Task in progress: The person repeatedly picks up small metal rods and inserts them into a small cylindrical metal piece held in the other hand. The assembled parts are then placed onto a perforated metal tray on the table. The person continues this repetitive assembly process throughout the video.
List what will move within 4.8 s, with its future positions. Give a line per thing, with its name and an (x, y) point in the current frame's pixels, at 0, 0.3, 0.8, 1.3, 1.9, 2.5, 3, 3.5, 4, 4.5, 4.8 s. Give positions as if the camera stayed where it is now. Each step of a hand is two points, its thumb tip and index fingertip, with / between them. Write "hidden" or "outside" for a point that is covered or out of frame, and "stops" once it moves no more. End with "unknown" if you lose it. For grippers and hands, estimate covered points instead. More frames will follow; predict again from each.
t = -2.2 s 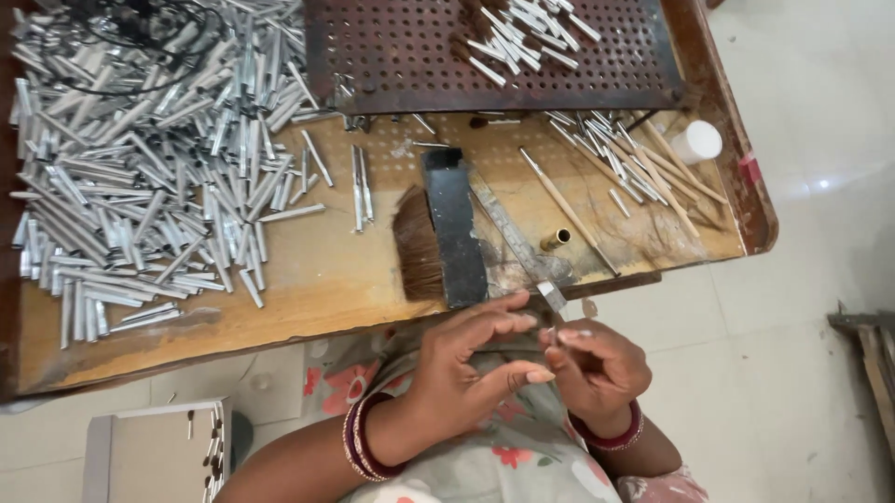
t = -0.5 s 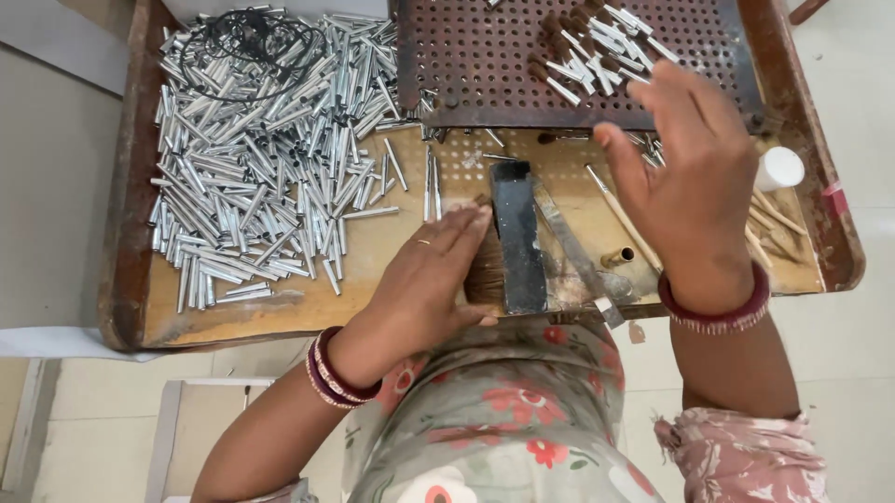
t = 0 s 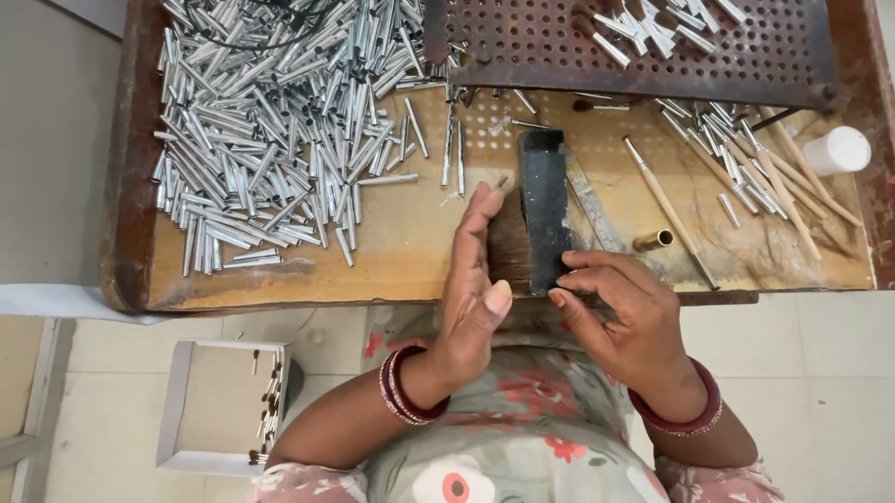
small tuft of brown bristles: hidden hidden (502, 263) (571, 283) (581, 314) (665, 251) (674, 252) (674, 252) (659, 229) (653, 232) (650, 239)
left hand: (521, 293)/(491, 197) (444, 284)/(412, 233) (492, 291)/(493, 252) (503, 295)/(499, 262) (581, 324)/(574, 328) (666, 286)/(706, 184) (643, 276)/(699, 175) (500, 267)/(486, 232) (473, 236)/(464, 236) (472, 234)/(462, 230) (472, 242)/(463, 238)
right hand: (552, 300)/(565, 283) (517, 305)/(521, 293) (512, 265)/(520, 260) (590, 290)/(601, 280) (571, 330)/(591, 306) (685, 248)/(688, 248) (644, 300)/(692, 235) (643, 266)/(691, 228) (629, 241)/(648, 223) (623, 240)/(648, 232) (617, 242)/(645, 233)

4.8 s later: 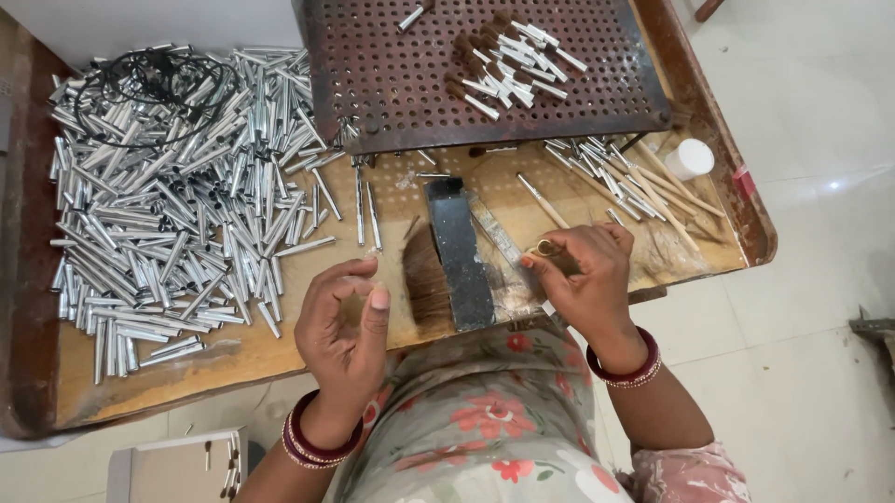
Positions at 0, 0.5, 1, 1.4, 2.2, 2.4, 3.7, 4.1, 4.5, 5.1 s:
small tuft of brown bristles: (545, 247) (539, 244) (538, 305) (528, 332) (476, 348) (491, 341) (525, 341) (516, 351) hidden hidden
left hand: (381, 287)/(373, 285) (389, 289)/(379, 289) (508, 313)/(503, 281) (513, 326)/(511, 334) (469, 345)/(473, 351) (473, 332)/(471, 332) (491, 354)/(498, 332) (484, 356)/(497, 338) (492, 354)/(492, 343) (498, 362)/(492, 338)
right hand: (523, 255)/(545, 242) (538, 239)/(547, 233) (580, 298)/(570, 289) (541, 338)/(538, 309) (478, 348)/(489, 329) (497, 325)/(507, 323) (544, 338)/(541, 329) (514, 361)/(524, 333) (521, 358)/(535, 320) (525, 364)/(528, 343)

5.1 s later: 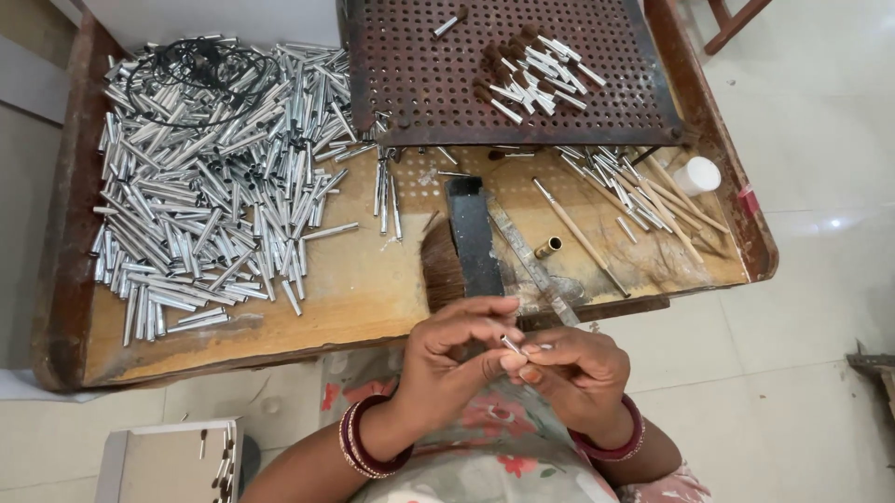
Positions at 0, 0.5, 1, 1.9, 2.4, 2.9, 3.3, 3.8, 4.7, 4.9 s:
wooden stick with metal tip: (580, 238) (554, 316) (527, 325) (592, 222) stops
small tuft of brown bristles: hidden hidden (433, 279) (505, 349) (502, 357) (528, 350) (573, 319) (566, 318) hidden hidden
short silver ferrule tube: (512, 347) (432, 285) (450, 291) (524, 361) (522, 368) (538, 366) (585, 336) (580, 333) hidden hidden
left hand: (513, 356)/(509, 333) (427, 294)/(433, 278) (446, 296)/(447, 291) (500, 346)/(505, 342) (495, 344)/(507, 348) (539, 371)/(537, 358) (540, 376)/(524, 361) (539, 368)/(525, 344) (454, 305)/(438, 216) (446, 325)/(449, 255)
right hand: (537, 363)/(541, 343) (563, 306)/(576, 296) (543, 329)/(554, 325) (527, 370)/(535, 351) (524, 375)/(534, 359) (539, 382)/(559, 368) (597, 343)/(594, 334) (594, 342)/(586, 330) (557, 120)/(573, 97) (537, 232)/(555, 210)

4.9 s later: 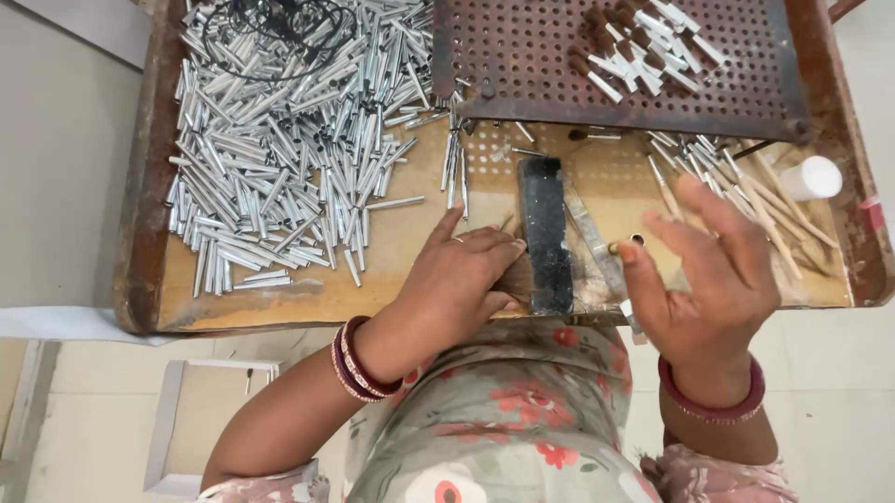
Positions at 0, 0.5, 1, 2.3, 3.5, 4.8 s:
small brass cylinder: (624, 246) (624, 246) (624, 246) (624, 246) hidden (664, 265)
small tuft of brown bristles: hidden hidden (511, 285) (578, 332) hidden (659, 261)
left hand: (501, 310)/(517, 238) (499, 325)/(487, 212) (479, 293)/(466, 240) (580, 341)/(573, 343) (630, 276)/(668, 179) (475, 246)/(459, 231)
right hand: (627, 231)/(655, 210) (624, 318)/(562, 220) (515, 285)/(515, 276) (570, 353)/(585, 324) (616, 308)/(669, 233) (632, 269)/(658, 266)

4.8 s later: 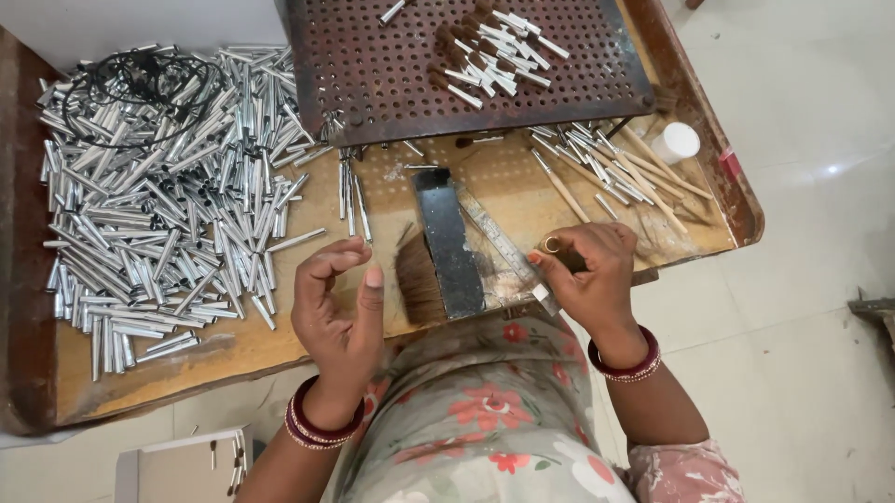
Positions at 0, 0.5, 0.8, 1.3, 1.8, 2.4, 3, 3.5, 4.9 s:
small tuft of brown bristles: (552, 243) (551, 241) (548, 242) (548, 308) (523, 323) (498, 338) (536, 313) (534, 312) hidden
short silver ferrule tube: hidden hidden hidden hidden hidden hidden hidden (425, 248) (494, 341)
left hand: (374, 272)/(354, 262) (378, 279)/(360, 265) (379, 278)/(363, 266) (523, 317)/(518, 294) (513, 331)/(509, 334) (491, 348)/(488, 356) (288, 203)/(290, 190) (390, 260)/(399, 235) (480, 345)/(476, 336)
right hand: (533, 257)/(553, 248) (532, 258)/(556, 241) (544, 237)/(557, 238) (584, 309)/(573, 299) (537, 335)/(540, 318) (495, 369)/(500, 325) (549, 314)/(551, 299) (548, 303)/(548, 301) (525, 374)/(536, 316)

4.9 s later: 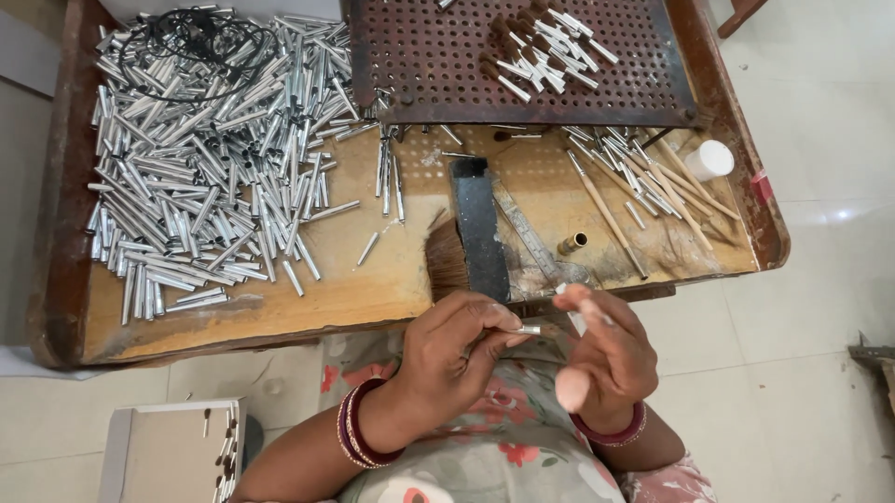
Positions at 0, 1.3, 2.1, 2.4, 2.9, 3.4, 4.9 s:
wooden stick with metal tip: (606, 214) (599, 207) (531, 301) (597, 215) stops
small tuft of brown bristles: hidden hidden (440, 269) (483, 290) (510, 328) (505, 336) (573, 309)
short silver ferrule tube: (524, 330) (444, 281) (456, 274) (494, 298) (528, 341) (520, 349) (586, 324)
left hand: (509, 333)/(508, 323) (447, 292)/(445, 281) (459, 283)/(459, 279) (500, 306)/(488, 304) (504, 326)/(513, 318) (501, 326)/(502, 328) (546, 360)/(529, 339)
right hand: (551, 366)/(566, 311) (600, 210)/(615, 205) (539, 307)/(551, 299) (589, 259)/(600, 240) (527, 351)/(535, 328) (517, 359)/(528, 342) (597, 333)/(594, 322)

